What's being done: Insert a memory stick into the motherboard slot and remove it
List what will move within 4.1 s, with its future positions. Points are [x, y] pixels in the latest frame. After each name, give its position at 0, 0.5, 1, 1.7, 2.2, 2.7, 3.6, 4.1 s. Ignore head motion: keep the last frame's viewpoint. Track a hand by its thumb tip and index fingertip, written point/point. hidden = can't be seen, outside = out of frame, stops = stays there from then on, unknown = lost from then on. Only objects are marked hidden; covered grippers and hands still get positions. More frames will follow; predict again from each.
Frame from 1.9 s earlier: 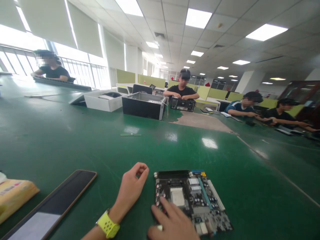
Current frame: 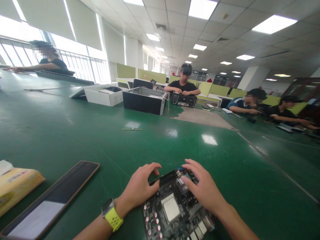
black motherboard: [178, 208] [177, 212] [176, 213] [176, 213] [176, 213] [184, 204] [242, 164] hidden
green RAM stick: [165, 177] [168, 175] [168, 173] [169, 174] [166, 175] [169, 171] [229, 146] hidden
left hand: [156, 182]/[162, 169] [155, 179]/[160, 172] [150, 176]/[154, 173] [151, 174]/[153, 174] [151, 163]/[153, 169] [151, 161]/[152, 169] [154, 162]/[154, 169] [158, 176]/[160, 159]
right hand: [185, 178]/[182, 168] [184, 179]/[183, 172] [185, 178]/[182, 179] [185, 179]/[182, 179] [175, 195]/[174, 191] [145, 234]/[143, 223] [216, 163]/[217, 159] unknown

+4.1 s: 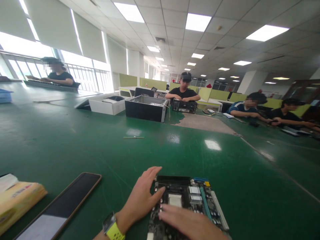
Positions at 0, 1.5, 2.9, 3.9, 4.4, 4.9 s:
black motherboard: hidden [183, 216] [192, 201] [229, 172] [212, 187] [190, 206]
green RAM stick: hidden [171, 179] [177, 170] [214, 153] [198, 162] [178, 172]
left hand: [161, 187]/[162, 169] [155, 182]/[158, 175] [152, 175]/[154, 170] [153, 176]/[155, 170] [161, 188]/[162, 169] [161, 189]/[164, 174]

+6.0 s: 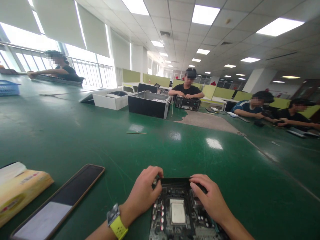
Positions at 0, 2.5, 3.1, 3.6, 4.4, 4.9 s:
black motherboard: [185, 217] hidden [246, 162] [229, 181] [185, 209] [184, 210]
green RAM stick: [175, 181] hidden [232, 149] [216, 159] [176, 178] [174, 177]
left hand: [157, 183]/[162, 180] [158, 172]/[161, 172] [160, 173]/[162, 172] [160, 174]/[163, 172] [164, 187]/[165, 179] [163, 185]/[161, 179]

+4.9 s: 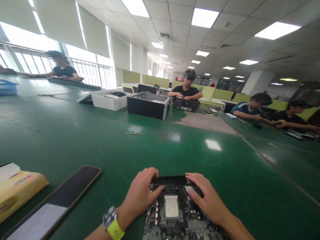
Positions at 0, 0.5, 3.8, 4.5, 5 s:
black motherboard: [181, 212] [181, 212] [250, 183] [249, 180] [249, 180]
green RAM stick: [171, 179] [171, 179] [234, 161] stops
left hand: [160, 187]/[158, 181] [153, 182]/[156, 179] [161, 201]/[149, 213] unknown
right hand: [190, 192]/[186, 179] [189, 194]/[185, 180] [221, 174]/[220, 175] [219, 177]/[220, 171] [218, 175]/[225, 169]

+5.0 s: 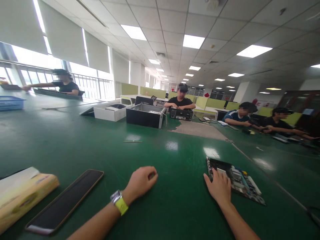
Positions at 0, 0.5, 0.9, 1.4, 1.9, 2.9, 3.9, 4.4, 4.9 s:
black motherboard: [233, 179] [233, 179] [232, 178] [206, 196] [176, 213] stops
green RAM stick: [221, 163] [221, 163] [219, 162] [192, 175] [171, 184] stops
green RAM stick: [133, 141] [137, 145] [140, 148] [158, 162] [155, 176] [153, 176] stops
left hand: [155, 174]/[153, 176] [139, 142]/[138, 140] [137, 149]/[140, 147] [158, 166]/[156, 164] [158, 181]/[159, 175] [155, 180]/[156, 178] [154, 179]/[154, 182] stops
right hand: [207, 175]/[213, 170] [207, 173]/[211, 170] [207, 174]/[209, 172] [174, 203]/[176, 195] [189, 185]/[189, 178] [186, 194]/[184, 179] stops

